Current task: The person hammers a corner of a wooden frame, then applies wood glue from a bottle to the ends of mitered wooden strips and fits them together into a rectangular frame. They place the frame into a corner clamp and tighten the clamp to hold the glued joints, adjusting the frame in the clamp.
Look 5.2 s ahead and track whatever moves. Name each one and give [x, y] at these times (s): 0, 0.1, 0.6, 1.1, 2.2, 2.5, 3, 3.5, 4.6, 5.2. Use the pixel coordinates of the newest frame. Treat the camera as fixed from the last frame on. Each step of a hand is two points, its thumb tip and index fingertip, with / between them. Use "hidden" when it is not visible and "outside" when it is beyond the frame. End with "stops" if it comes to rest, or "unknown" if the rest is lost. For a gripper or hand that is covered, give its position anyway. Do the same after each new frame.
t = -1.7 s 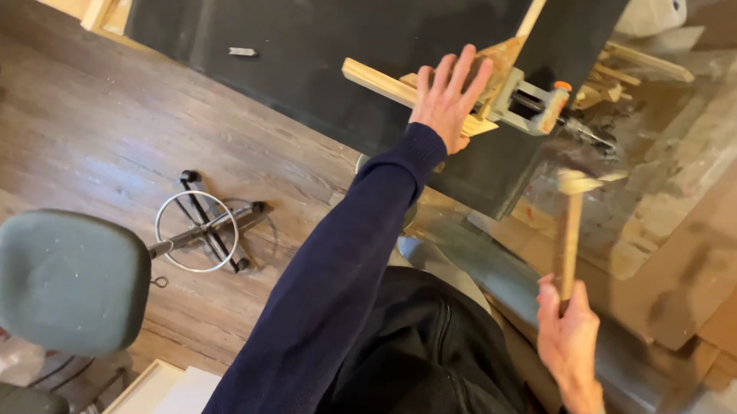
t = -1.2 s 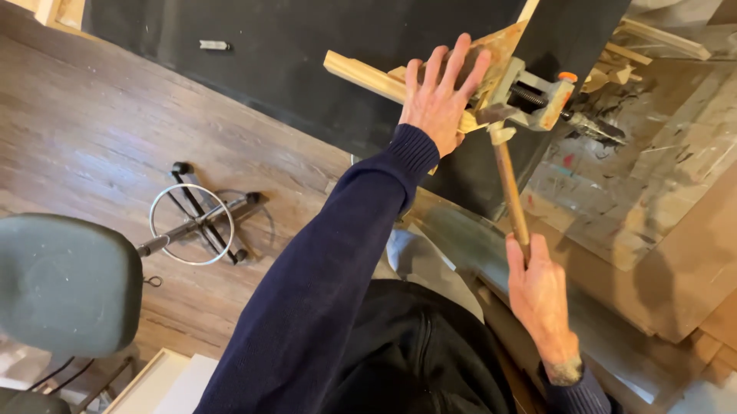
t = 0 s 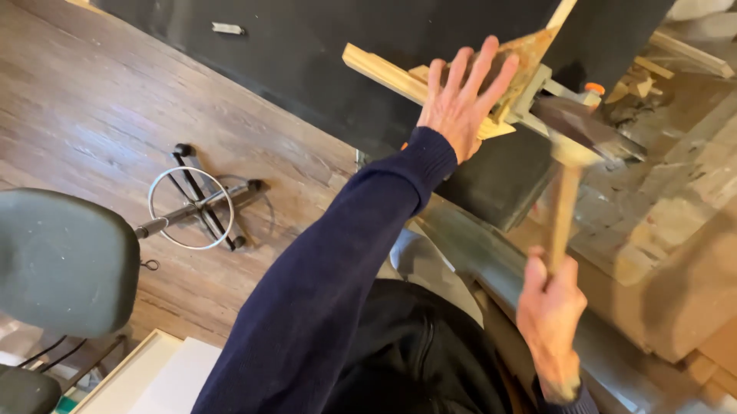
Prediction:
hammer with wooden handle: [567, 190] [595, 206] [521, 181] [569, 173] outside stops
paint-stained triangular board: [521, 55] [519, 58] [523, 57] [520, 56] [485, 93] stops
L-shaped wooden frame half: [405, 83] [403, 85] [407, 85] [405, 85] [436, 102] stops
metal corner clamp with screw handles: [530, 101] [530, 101] [530, 101] [530, 101] [501, 167] [494, 153] [492, 144] [493, 140] [497, 152] [500, 130]
left hand: [468, 122]/[513, 53] [469, 128]/[509, 55] [471, 118]/[512, 54] [471, 124]/[510, 55] [418, 231]/[404, 222] [410, 219]/[398, 235] [405, 219]/[389, 230] [411, 236]/[394, 225] [395, 246]/[382, 241] [430, 184]/[401, 147]
right hand: [526, 250]/[533, 251] [543, 267]/[546, 261] [512, 253]/[523, 254] [548, 244]/[553, 235] [585, 203]/[585, 191] [569, 173]/[582, 178] [575, 169]/[596, 160] [628, 147]/[583, 185] [624, 173]/[607, 185] [616, 173]/[655, 158]

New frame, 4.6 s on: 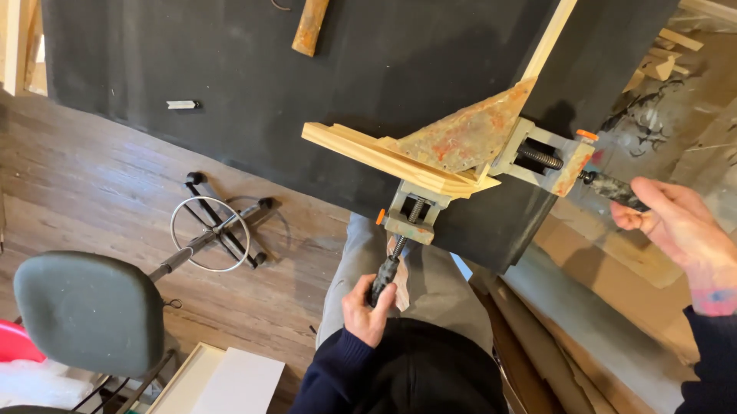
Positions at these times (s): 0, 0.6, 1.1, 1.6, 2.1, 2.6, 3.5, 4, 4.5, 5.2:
paint-stained triangular board: [472, 133] [472, 133] [491, 134] [436, 66] [407, 112] stops
L-shaped wooden frame half: [415, 171] [415, 171] [415, 171] [458, 169] [490, 196] hidden hidden hidden [5, 185] [170, 64]
left hand: [393, 288]/[379, 282] [412, 243]/[376, 211] [487, 175]/[476, 97] [441, 106]/[424, 42] [452, 203]/[483, 158] unknown
right hand: [642, 183]/[624, 194] [624, 205]/[667, 192] [640, 185]/[663, 178] [545, 87]/[566, 83] [580, 55]/[599, 22] outside unknown

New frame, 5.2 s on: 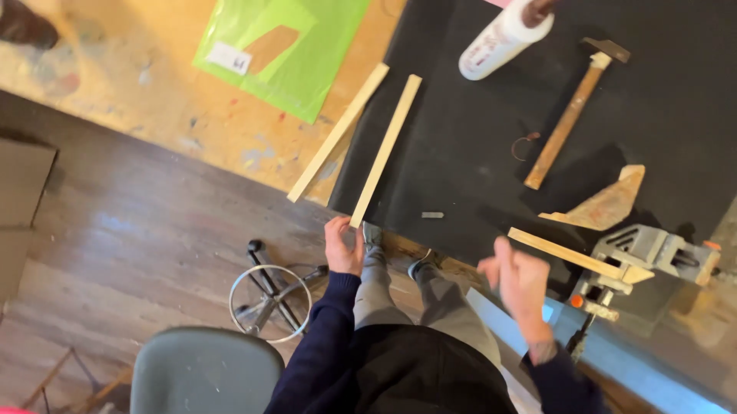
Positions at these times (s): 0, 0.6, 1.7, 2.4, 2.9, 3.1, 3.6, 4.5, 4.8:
L-shaped wooden frame half: [386, 149] [387, 112] stops
L-shaped wooden frame half: [339, 132] [348, 130] [328, 98] stops
small metal blade: hidden hidden [542, 282] [674, 232] [671, 227] [670, 225] hidden hidden hidden
left hand: [360, 229]/[349, 220] [330, 191]/[336, 169] [522, 279]/[526, 266] [634, 242]/[655, 224] [631, 241]/[648, 224] [629, 241]/[649, 223] [630, 239]/[649, 222] [634, 241]/[653, 224] [640, 240]/[659, 223]
right hand: [500, 249]/[493, 274] [457, 255]/[453, 242] [553, 288]/[570, 268] [668, 240]/[679, 234] [654, 243]/[661, 234] [664, 236]/[672, 229] [649, 246]/[656, 238] [652, 255]/[659, 245] [648, 254]/[658, 247]

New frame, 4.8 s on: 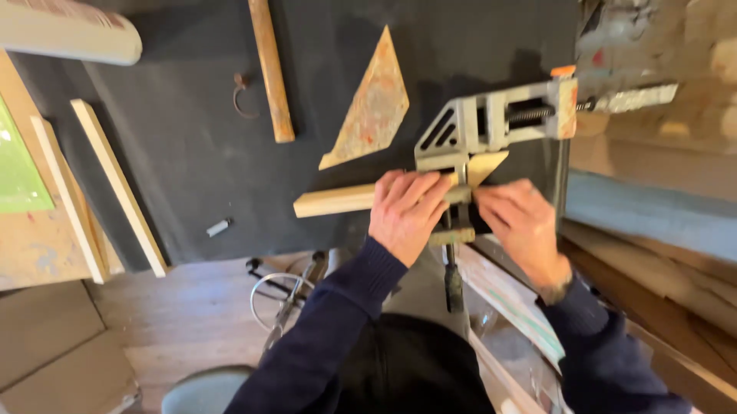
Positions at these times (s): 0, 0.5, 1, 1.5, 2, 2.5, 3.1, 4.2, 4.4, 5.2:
L-shaped wooden frame half: [69, 199] [69, 199] [69, 199] [69, 199] [69, 199] [69, 199] [69, 199] [142, 215] [180, 184] [65, 394]
white glue bottle with brown nozzle: [67, 31] [67, 31] [67, 31] [67, 31] [67, 31] [67, 31] [67, 31] [67, 31] [67, 31] outside
small metal blade: hidden hidden [502, 232] [351, 353] [197, 345] [117, 376] [77, 385] hidden hidden hidden
left hand: [443, 204]/[448, 178] [444, 206]/[449, 177] [449, 243]/[451, 210] [343, 367]/[341, 357] [174, 367]/[196, 372] [136, 386]/[126, 370] outside [103, 269]/[71, 262] [159, 218]/[121, 202] [24, 370]/[1, 360]
right hand: [481, 205]/[482, 196] [479, 209]/[480, 199] [504, 240]/[506, 222] [364, 354]/[358, 350] [207, 352]/[205, 335] [108, 381]/[109, 371] [82, 389]/[78, 378] [153, 164]/[143, 164] [173, 79]/[112, 83] outside

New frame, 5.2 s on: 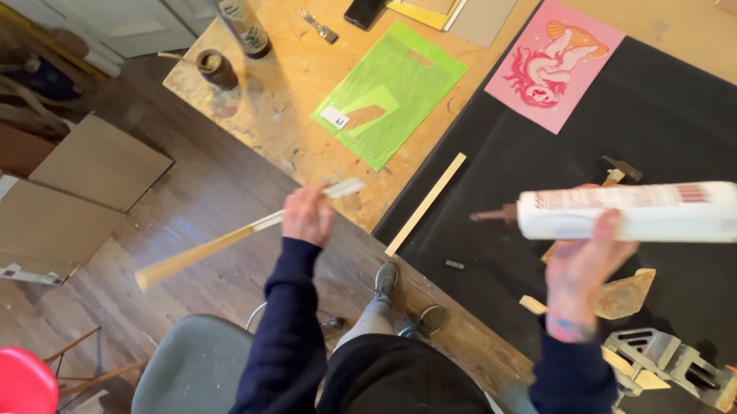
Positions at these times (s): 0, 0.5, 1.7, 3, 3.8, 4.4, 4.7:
L-shaped wooden frame half: [256, 227] [265, 263] [270, 283] [273, 283] [362, 272] [380, 276] [380, 272]
white glue bottle with brown nozzle: [628, 213] [711, 249] [606, 259] [615, 261] [520, 222] [476, 196] [479, 190]
left hand: [326, 203]/[327, 187] [402, 258]/[386, 242] [418, 300]/[400, 277] [422, 301]/[402, 278] [491, 299]/[464, 293] [489, 304]/[487, 294] [490, 303]/[487, 297]
right hand: [610, 217]/[618, 196] [619, 254]/[595, 236] [627, 285]/[626, 249] [623, 284]/[690, 259] [569, 219]/[527, 204] [509, 207]/[528, 166] [510, 205]/[525, 167]

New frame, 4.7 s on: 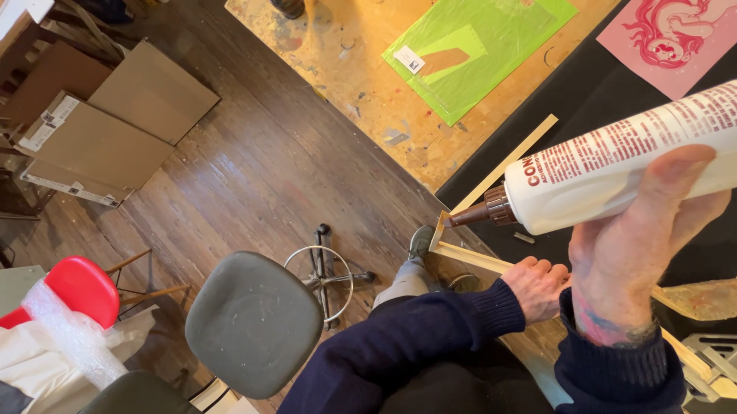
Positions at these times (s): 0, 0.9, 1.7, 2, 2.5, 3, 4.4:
L-shaped wooden frame half: [436, 246] [438, 246] [342, 263] [341, 257] [371, 246] [373, 250] [364, 254]
white glue bottle with brown nozzle: [616, 162] [622, 154] [639, 161] [636, 163] [667, 150] stops
left hand: [559, 292]/[557, 286] [559, 292]/[556, 283] [477, 269]/[461, 251] [480, 268]/[462, 250] [503, 282]/[490, 253] [513, 293]/[499, 261] [516, 300]/[499, 268]
right hand: [683, 180]/[686, 140] [685, 186]/[717, 146] [609, 178]/[610, 173] [582, 178]/[580, 176] [599, 304]/[592, 275] [607, 333]/[599, 308] [611, 320]/[597, 291]

